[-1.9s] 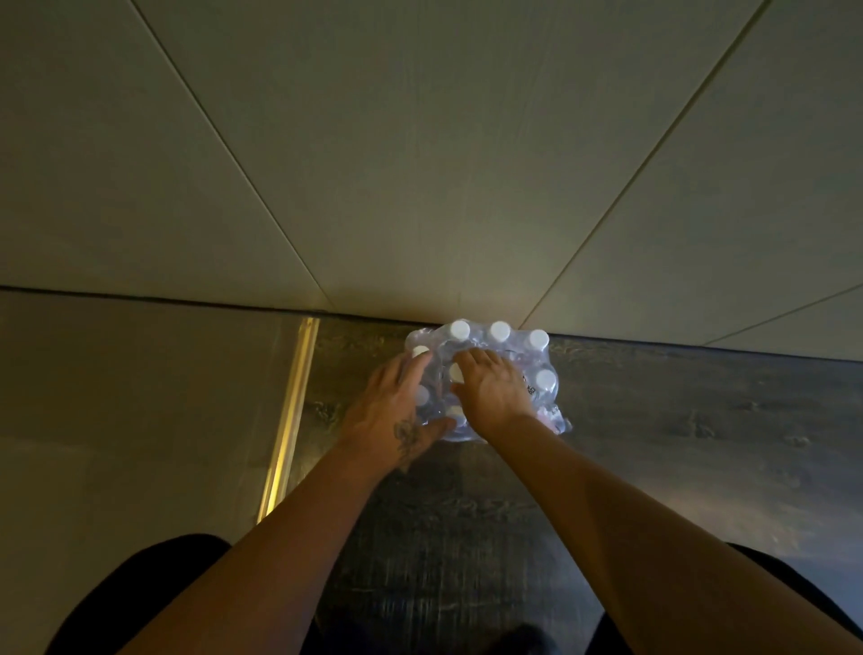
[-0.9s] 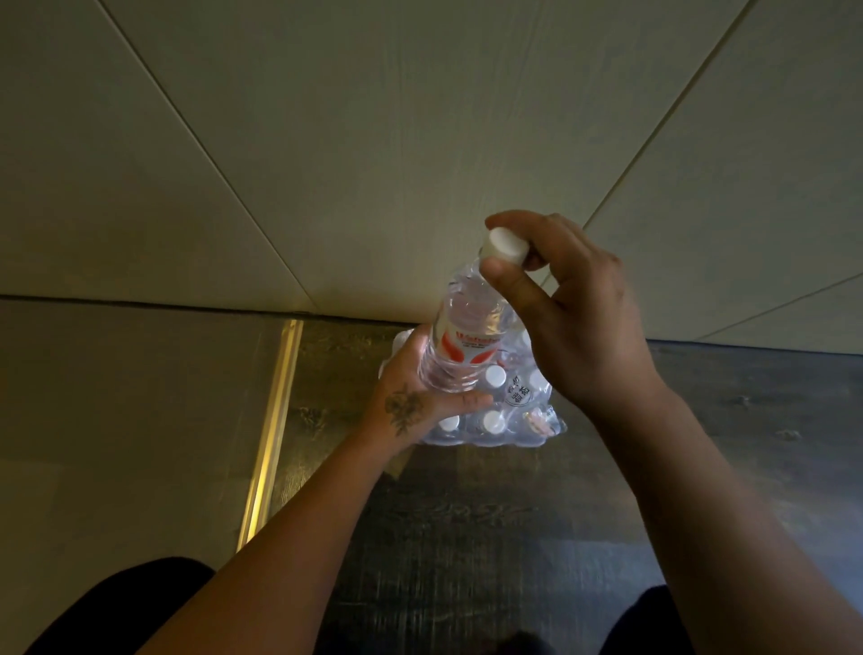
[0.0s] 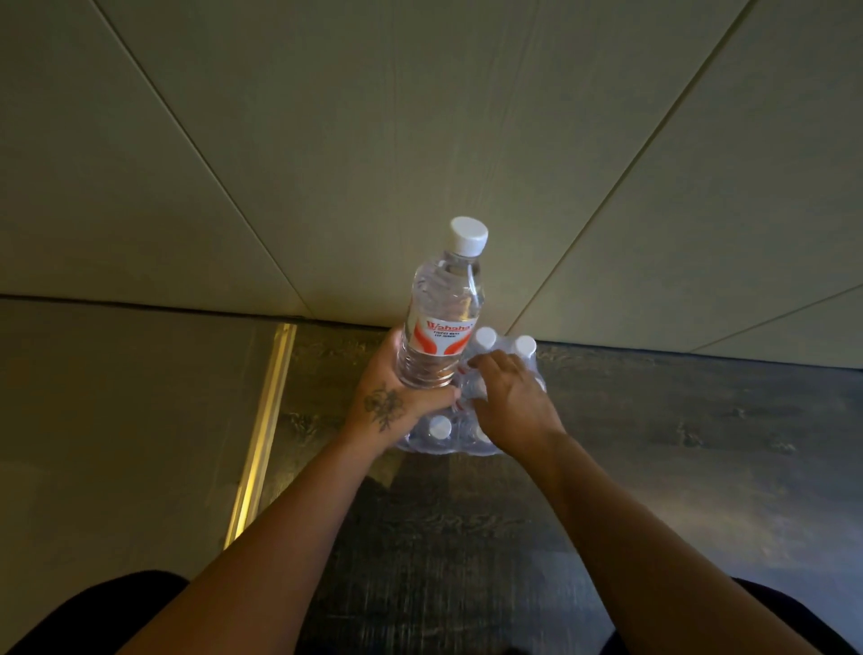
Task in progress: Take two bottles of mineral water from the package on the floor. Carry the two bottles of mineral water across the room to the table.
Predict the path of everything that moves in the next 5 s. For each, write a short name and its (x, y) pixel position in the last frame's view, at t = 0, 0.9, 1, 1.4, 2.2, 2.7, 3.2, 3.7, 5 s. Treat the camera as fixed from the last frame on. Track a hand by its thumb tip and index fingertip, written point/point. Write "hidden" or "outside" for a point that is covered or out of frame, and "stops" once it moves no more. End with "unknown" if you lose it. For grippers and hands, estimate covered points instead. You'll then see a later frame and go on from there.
clear water bottle with white cap and red-white label: (441, 317) (438, 312) (439, 313) (444, 295) (442, 279) (442, 283) (428, 312) (414, 324) hidden
clear water bottle with white cap and red-white label: (476, 390) (494, 319) (495, 318) (498, 314) (499, 313) (515, 306) (556, 359) (575, 373) hidden
left hand: (461, 393)/(436, 336) (459, 393)/(435, 338) (459, 394)/(436, 340) (474, 378)/(450, 326) (487, 366)/(455, 317) (478, 373)/(447, 321) (462, 430)/(442, 383) (463, 479)/(436, 392) unknown
right hand: (468, 401)/(469, 363) (515, 279)/(526, 240) (519, 275)/(526, 237) (521, 279)/(533, 239) (464, 344)/(494, 294) (468, 353)/(485, 323) (530, 413)/(532, 369) (548, 438)/(541, 388) unknown

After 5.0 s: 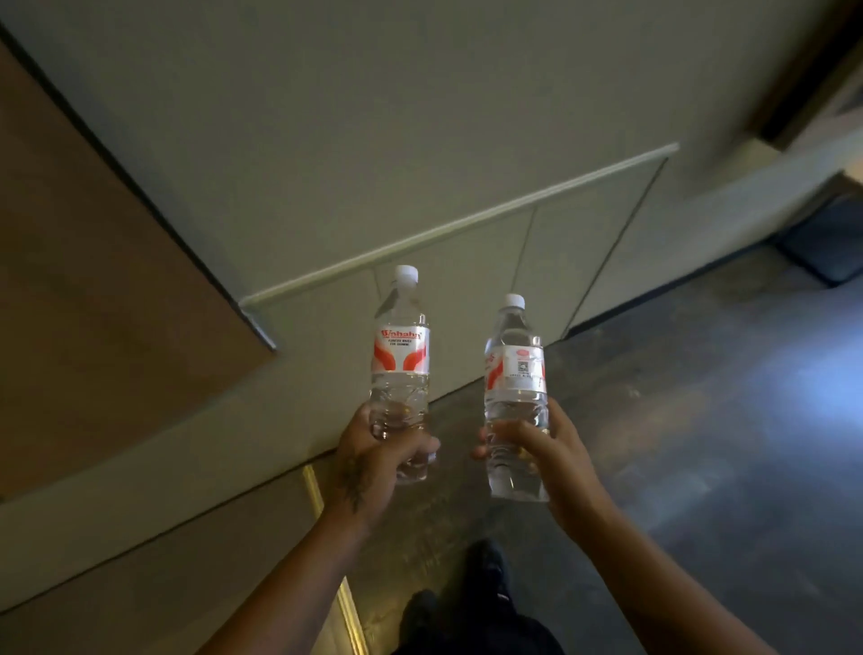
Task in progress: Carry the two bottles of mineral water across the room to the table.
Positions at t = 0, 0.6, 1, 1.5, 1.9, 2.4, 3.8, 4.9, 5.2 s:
clear water bottle with white cap and red-white label: (401, 371) (728, 527) outside outside outside outside outside outside outside
clear water bottle with white cap and red-white label: (515, 397) outside outside outside outside outside outside outside outside
left hand: (432, 445)/(417, 417) (735, 652)/(695, 571) outside outside outside outside outside outside outside
right hand: (499, 433)/(505, 399) outside outside outside outside outside outside outside outside

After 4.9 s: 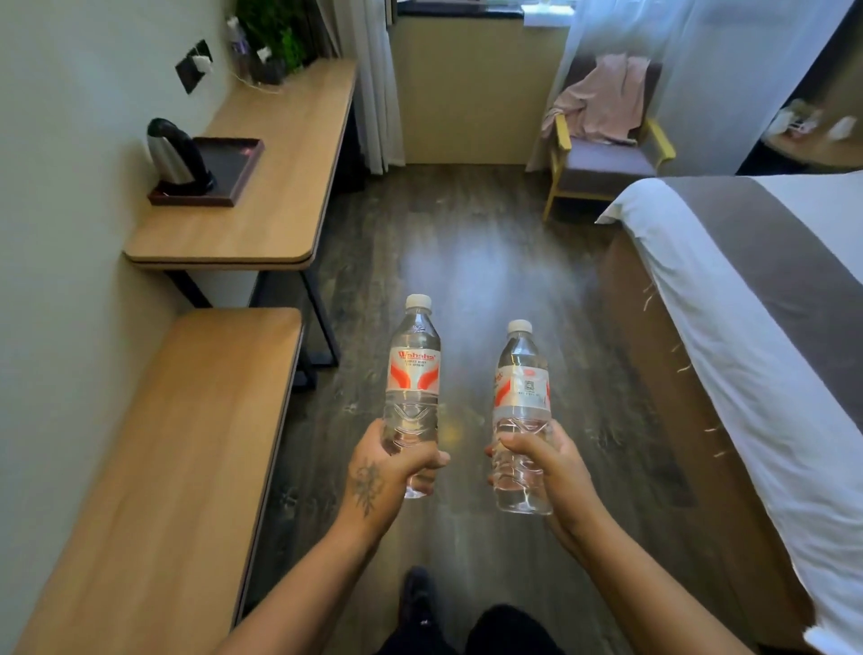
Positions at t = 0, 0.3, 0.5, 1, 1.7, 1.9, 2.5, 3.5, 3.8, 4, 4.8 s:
clear water bottle with white cap and red-white label: (413, 393) (412, 274) (417, 217) (422, 124) (405, 54) (408, 42) (415, 18) (301, 25) (275, 39) (276, 38) (285, 43)
clear water bottle with white cap and red-white label: (522, 415) (498, 299) (490, 240) (478, 143) (450, 69) (449, 62) (450, 34) (336, 19) (302, 33) (299, 41) (298, 42)
left hand: (444, 457)/(425, 434) (435, 317)/(423, 310) (438, 248)/(426, 250) (440, 143)/(430, 151) (416, 60)/(410, 75) (419, 48)/(412, 63) (427, 22)/(420, 39) (324, 31)/(315, 42) (304, 41)/(294, 56) (304, 35)/(295, 57) (310, 38)/(300, 57)
right hand: (503, 444)/(510, 421) (482, 314)/(488, 308) (475, 248)/(482, 252) (468, 149)/(471, 156) (441, 71)/(446, 79) (441, 63)/(445, 72) (443, 31)/(447, 48) (336, 15)/(334, 31) (308, 34)/(303, 44) (308, 46)/(301, 50) (308, 41)/(300, 55)

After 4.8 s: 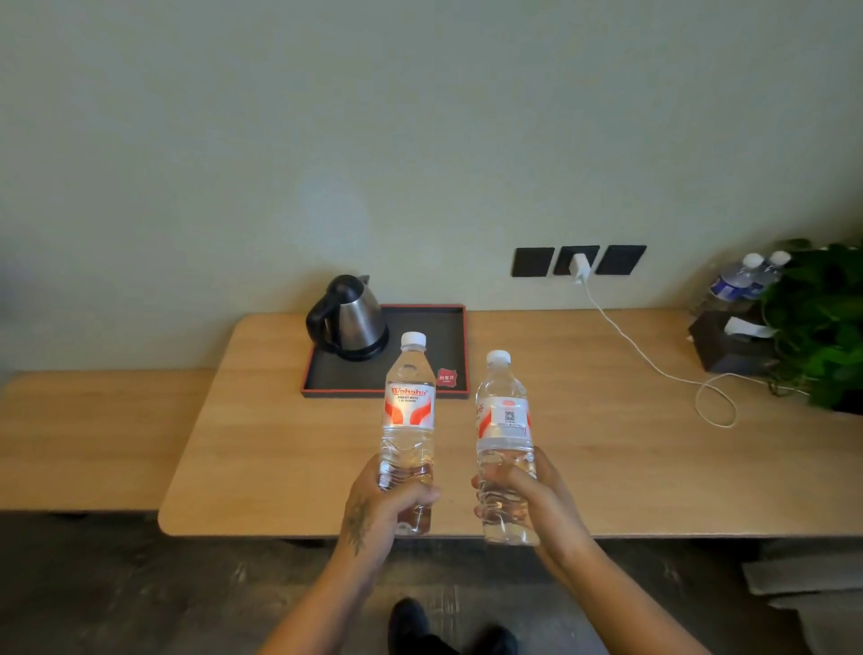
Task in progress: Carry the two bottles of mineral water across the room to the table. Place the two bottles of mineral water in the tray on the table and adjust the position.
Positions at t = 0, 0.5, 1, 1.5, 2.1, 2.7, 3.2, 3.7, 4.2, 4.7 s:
clear water bottle with white cap and red-white label: (409, 429) (382, 388) (408, 330) (424, 284) (426, 305) (427, 309) (423, 282) (422, 288) stops
clear water bottle with white cap and red-white label: (504, 446) (470, 407) (477, 338) (458, 289) (456, 300) (457, 304) (446, 284) stops
left hand: (437, 494)/(424, 468) (400, 438)/(395, 430) (425, 376)/(418, 369) (439, 322)/(428, 298) (439, 329)/(430, 305) (439, 328)/(424, 304) (434, 269)/(426, 259) (433, 271)/(427, 264) stops
right hand: (486, 479)/(492, 454) (450, 432)/(460, 416) (465, 358)/(471, 351) (445, 319)/(456, 294) (444, 318)/(455, 293) (443, 322)/(454, 294) (439, 269)/(454, 262) (446, 271)/(452, 259) (444, 264)/(454, 254) (452, 270)/(446, 260)

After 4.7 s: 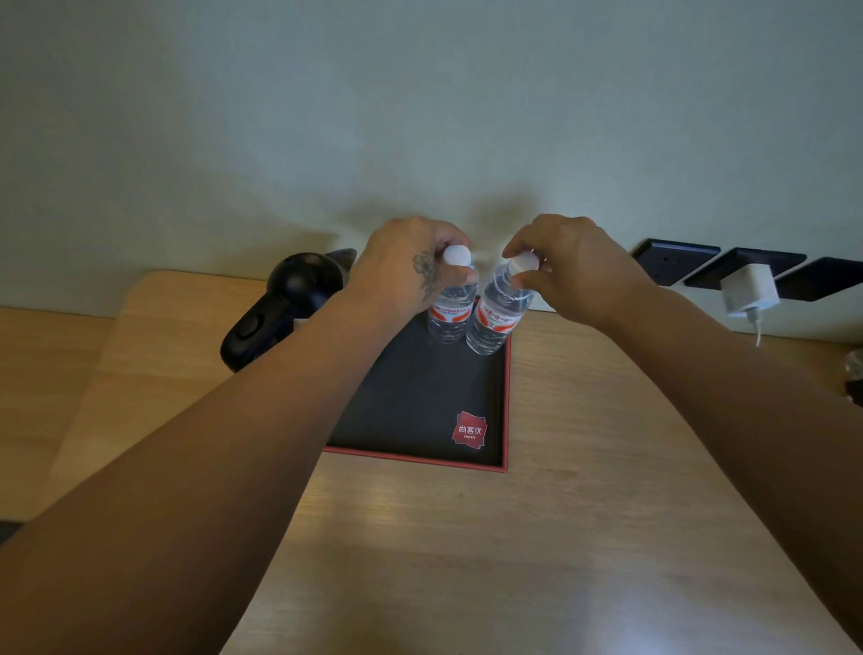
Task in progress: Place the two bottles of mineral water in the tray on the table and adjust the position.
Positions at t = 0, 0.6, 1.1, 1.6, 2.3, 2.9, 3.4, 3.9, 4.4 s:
left hand: (478, 273)/(464, 254) (472, 271)/(486, 244) (492, 277)/(463, 243) (470, 278)/(482, 251) (462, 293)/(472, 253) (456, 347)/(436, 309) (461, 334)/(439, 312) (462, 333)/(444, 307) (466, 327)/(441, 297)
right hand: (520, 275)/(510, 250) (524, 290)/(520, 260) (523, 291)/(520, 257) (524, 291)/(520, 256) (506, 313)/(523, 257) (481, 350)/(511, 322) (491, 338)/(513, 321) (490, 340)/(514, 316) (488, 332)/(532, 293)

